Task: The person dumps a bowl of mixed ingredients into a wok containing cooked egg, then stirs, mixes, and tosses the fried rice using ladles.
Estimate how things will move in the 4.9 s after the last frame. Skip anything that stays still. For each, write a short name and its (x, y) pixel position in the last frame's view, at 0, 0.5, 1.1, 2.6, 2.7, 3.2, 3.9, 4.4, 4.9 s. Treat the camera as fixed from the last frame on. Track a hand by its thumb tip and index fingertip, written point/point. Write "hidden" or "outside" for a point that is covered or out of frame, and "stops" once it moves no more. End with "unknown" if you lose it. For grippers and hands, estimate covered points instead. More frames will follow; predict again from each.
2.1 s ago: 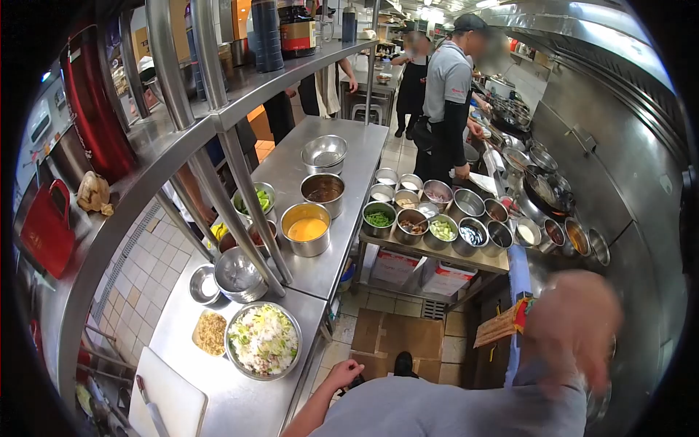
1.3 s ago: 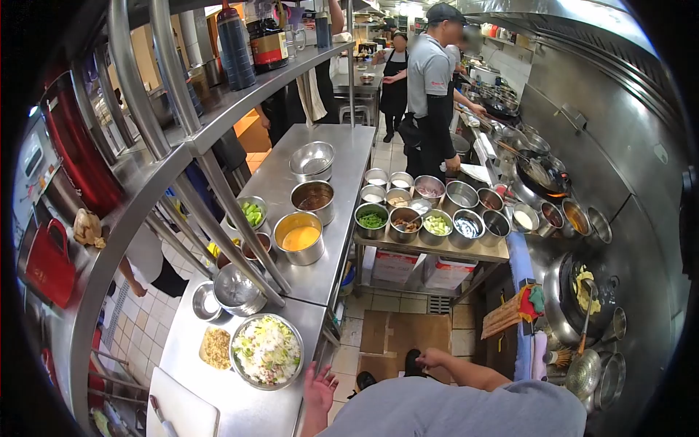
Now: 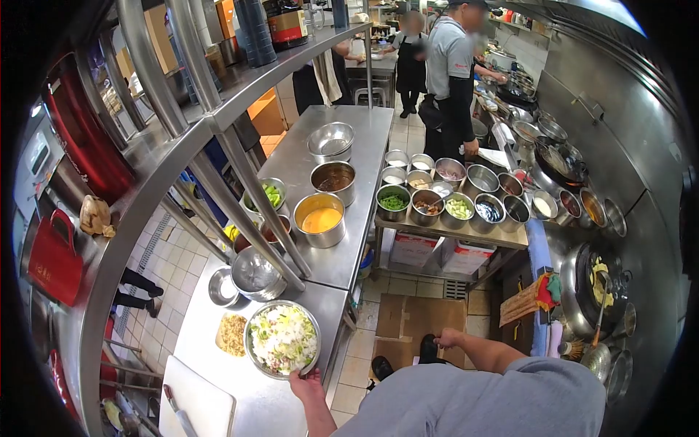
steel colander bowl: (283, 339) (282, 339) (281, 339) (407, 291) (440, 280) (523, 277) (566, 244) (621, 243) (624, 253)
long steel ladle with wooden grip: (603, 305) (603, 305) (603, 305) (603, 305) (603, 305) (603, 305) (606, 297) (620, 303) (615, 307)
left hand: (297, 370)/(298, 365) (296, 369)/(300, 365) (296, 368)/(300, 364) (415, 323)/(419, 325) (446, 309)/(447, 313) (515, 290)/(517, 288) (555, 243)/(554, 246) (610, 235)/(613, 229) (611, 252)/(624, 241)
right hand: (433, 342)/(438, 345) (425, 342)/(430, 345) (429, 342)/(433, 344) (612, 310)/(591, 321) (644, 376)/(629, 372) unknown

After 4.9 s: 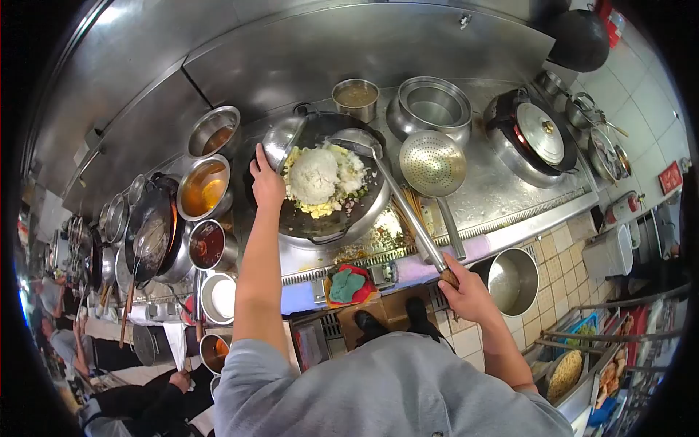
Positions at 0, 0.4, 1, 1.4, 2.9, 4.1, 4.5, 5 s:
steel colander bowl: (280, 145) (235, 171) (322, 420) outside hidden outside outside hidden
long steel ladle with wooden grip: (399, 197) (364, 163) (372, 182) (356, 180) (379, 210) (379, 210) (379, 210) (372, 205)
left hand: (275, 171)/(257, 144) (245, 212)/(213, 202) outside/(357, 433) outside (363, 417)/(360, 411) outside/(411, 436) (408, 430)/(410, 428) (363, 356)/(355, 353)
right hand: (442, 285)/(445, 254) (431, 241)/(425, 217) (428, 190)/(418, 183) (417, 199)/(400, 181) (538, 167)/(541, 174) (392, 299)/(389, 281) (411, 321)/(409, 320) (425, 242)/(425, 226)

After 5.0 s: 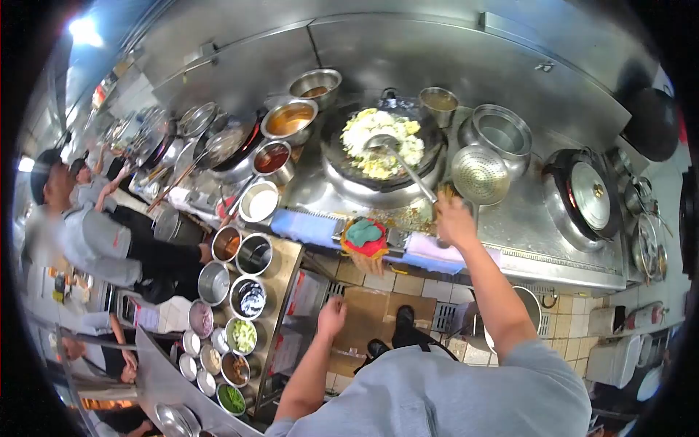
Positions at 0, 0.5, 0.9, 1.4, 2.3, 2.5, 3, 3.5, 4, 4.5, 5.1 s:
long steel ladle with wooden grip: (412, 173) (419, 132) (406, 165) (396, 184) (390, 172) (387, 171) (398, 160) (398, 153) (393, 148) (400, 169) (410, 163)
black two-handled wok: (383, 142) (380, 143) (380, 140) (369, 154) (375, 150) (369, 151) (374, 136) stops
left hand: (345, 306)/(340, 300) (377, 181)/(372, 184) (379, 182)/(378, 181) (381, 181)/(373, 185) (385, 212)/(378, 215) (379, 206)/(372, 208) (377, 187)/(377, 175) (377, 182)/(375, 183) (377, 182)/(375, 182) (377, 182)/(375, 182) (397, 285)/(396, 266)
right hand: (441, 213)/(446, 200) (428, 154)/(425, 158) (438, 206)/(439, 185) (447, 235)/(435, 204) (414, 218)/(411, 197) (418, 228)/(415, 205) (412, 208)/(418, 186) (416, 193)/(419, 177) (412, 175)/(414, 160) (417, 206)/(421, 194) (445, 219)/(442, 198)

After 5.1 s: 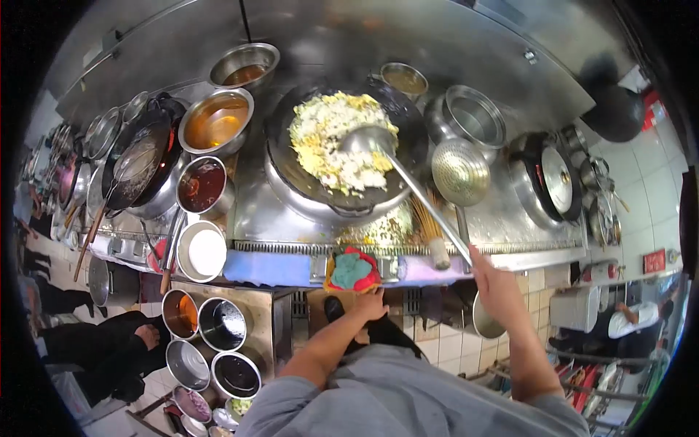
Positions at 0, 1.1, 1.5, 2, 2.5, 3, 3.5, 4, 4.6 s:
long steel ladle with wooden grip: (421, 194) (399, 152) (365, 151) (386, 173) (419, 200) (407, 175) (370, 172) (402, 176) (502, 175)
left hand: (388, 307)/(380, 285) (400, 317)/(392, 303) (381, 221)/(378, 219) (371, 212)/(369, 209) (364, 268)/(361, 260) (348, 428)/(337, 424) unknown
right hand: (476, 271)/(470, 245) (438, 217)/(436, 196) (405, 208)/(403, 187) (426, 222)/(423, 201) (466, 237)/(457, 221) (447, 189)/(436, 183) (347, 239)/(338, 236) (430, 203)/(424, 190) (516, 236)/(511, 215)

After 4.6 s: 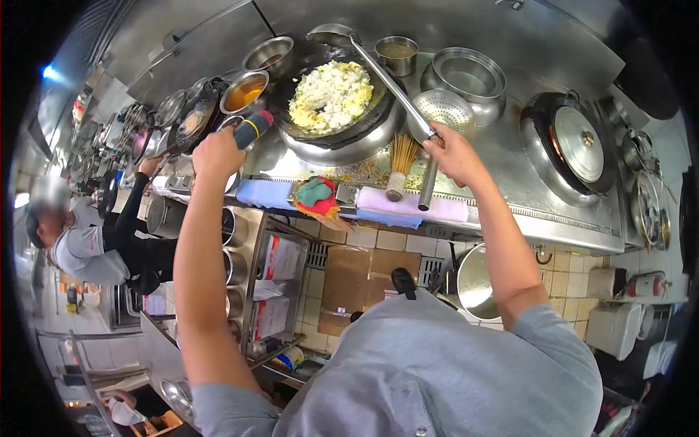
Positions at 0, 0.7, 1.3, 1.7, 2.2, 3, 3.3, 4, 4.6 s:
long steel ladle with wooden grip: (388, 82) (385, 75) (344, 118) (347, 104) (375, 82) (317, 111) (342, 119) (303, 148) (306, 146)
black two-handled wok: (331, 96) (331, 96) (331, 96) (331, 96) (331, 96) (333, 99) (332, 96) (305, 119) (313, 99)
dark sauce squeeze bottle with red cap and yellow band: (247, 131) (227, 84) (100, 266) hidden hidden hidden hidden hidden hidden
left hand: (239, 147)/(229, 133) (211, 94)/(208, 87) (100, 272)/(101, 255) unknown
right hand: (426, 143)/(430, 128) (421, 131)/(423, 116) (371, 142)/(363, 125) (368, 123)/(365, 113) (397, 127)/(397, 119) (332, 141)/(333, 130) (353, 153)/(360, 144) (328, 192)/(330, 159) (331, 184)/(329, 154)

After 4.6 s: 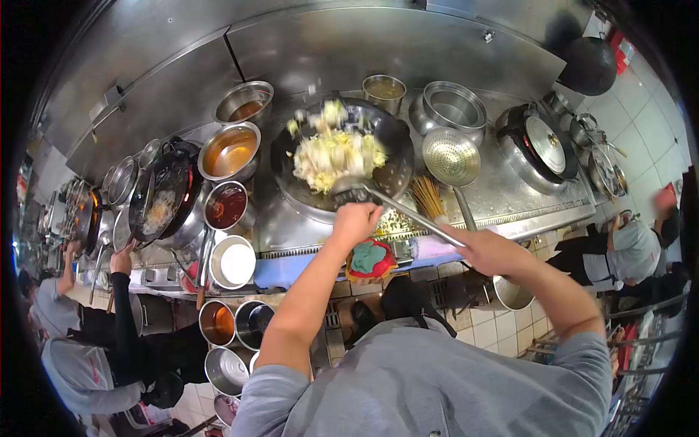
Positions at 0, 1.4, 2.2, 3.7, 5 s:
long steel ladle with wooden grip: (406, 212) (392, 150) (410, 204) (361, 139) (353, 104)
black two-handled wok: (342, 153) (344, 147) (346, 169) (341, 145) (341, 145)
left hand: (383, 210)/(373, 216) (368, 200)/(361, 203) (391, 205)/(380, 211) (372, 199)/(365, 203) outside
right hand: (458, 247)/(443, 217) (423, 185)/(418, 175) (470, 240)/(449, 214) (373, 93)/(377, 104) (333, 42)/(342, 53)

